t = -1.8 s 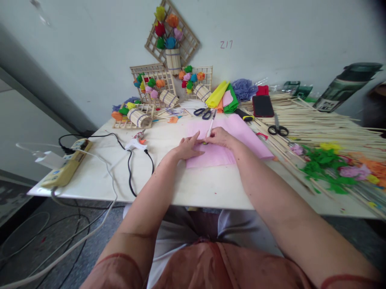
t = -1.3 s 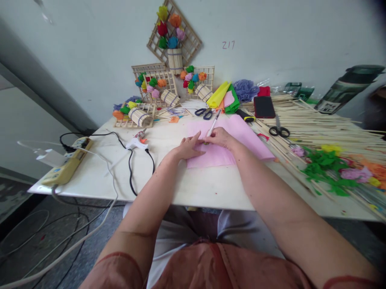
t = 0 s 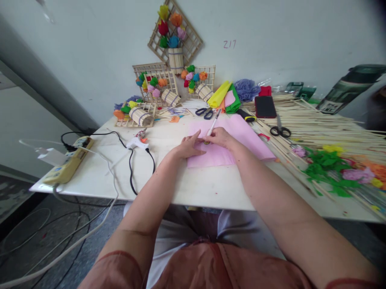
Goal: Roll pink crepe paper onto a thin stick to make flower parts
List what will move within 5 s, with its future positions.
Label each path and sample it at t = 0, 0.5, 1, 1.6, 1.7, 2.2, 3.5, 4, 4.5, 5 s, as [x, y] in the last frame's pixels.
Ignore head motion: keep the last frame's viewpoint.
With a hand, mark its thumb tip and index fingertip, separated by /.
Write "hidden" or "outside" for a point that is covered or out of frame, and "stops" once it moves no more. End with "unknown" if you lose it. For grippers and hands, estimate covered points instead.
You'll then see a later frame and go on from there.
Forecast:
white pen: [213, 125] [219, 134] [214, 138] [231, 125] [228, 129] [224, 133] [223, 134] [221, 135] [223, 131] [223, 117]
small yellow-green disc: [207, 143] [207, 143] [206, 140] [216, 132] [215, 136] [214, 139] stops
right hand: [204, 138]/[205, 140] [210, 135]/[206, 132] [209, 139]/[205, 135] [218, 131]/[217, 126] [218, 134]/[215, 129] [216, 137]/[213, 133] [217, 136]/[213, 134] [216, 137]/[211, 134] [217, 134]/[213, 130] [208, 127]/[211, 133]

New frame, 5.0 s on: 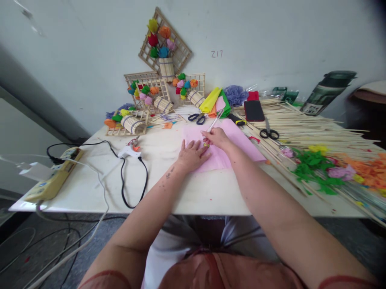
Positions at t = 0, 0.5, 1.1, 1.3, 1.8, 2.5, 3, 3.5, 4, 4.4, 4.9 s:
white pen: [215, 122] [213, 126] [210, 126] stops
left hand: [211, 154]/[208, 146] [214, 159]/[208, 145] [216, 163]/[208, 146] stops
right hand: [200, 132]/[204, 138] [201, 140]/[201, 139] [200, 142]/[202, 142] [200, 142]/[202, 143] [200, 144]/[202, 144] [200, 141]/[202, 142] stops

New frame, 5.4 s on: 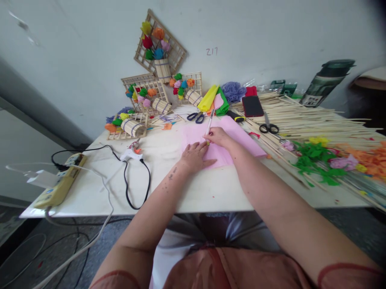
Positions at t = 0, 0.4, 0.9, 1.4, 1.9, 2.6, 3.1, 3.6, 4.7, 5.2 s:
white pen: [210, 124] [209, 124] [210, 124] [211, 124] [210, 124] [211, 123] [213, 123] [218, 122] [218, 128] [217, 128]
left hand: [216, 160]/[210, 146] [217, 160]/[210, 145] [216, 160]/[209, 145] [217, 160]/[210, 145] [217, 160]/[210, 145] [216, 161]/[210, 146] [216, 161]/[210, 146] [209, 152]/[211, 144] stops
right hand: [203, 136]/[204, 138] [203, 137]/[204, 138] [204, 136]/[205, 138] [205, 136]/[207, 138] [206, 137]/[207, 138] [206, 140]/[210, 140] [205, 137]/[209, 139] [205, 136]/[210, 138] [209, 142]/[209, 142] [208, 142]/[208, 142]

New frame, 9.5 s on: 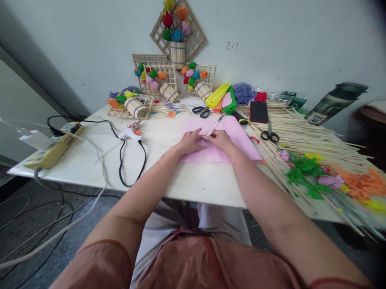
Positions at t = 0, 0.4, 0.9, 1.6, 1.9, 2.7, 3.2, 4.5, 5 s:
white pen: [215, 125] [221, 124] [223, 138] [219, 139] [220, 139] [227, 136] [227, 137] [222, 140] [223, 140]
small yellow-green disc: hidden [206, 139] [206, 135] [208, 135] [208, 135] [217, 130] [215, 132] [214, 139] [214, 138]
left hand: [205, 148]/[202, 129] [205, 148]/[205, 128] [205, 148]/[206, 128] [205, 148]/[205, 130] [205, 148]/[205, 131] [198, 137]/[197, 122] [199, 139]/[200, 128] [206, 148]/[208, 139] [205, 148]/[208, 139]
right hand: [204, 137]/[205, 136] [208, 133]/[207, 134] [212, 135]/[209, 132] [210, 137]/[206, 131] [214, 135]/[208, 130] [219, 130]/[217, 125] [219, 134]/[216, 129] [214, 138]/[212, 134] [214, 139]/[213, 133]

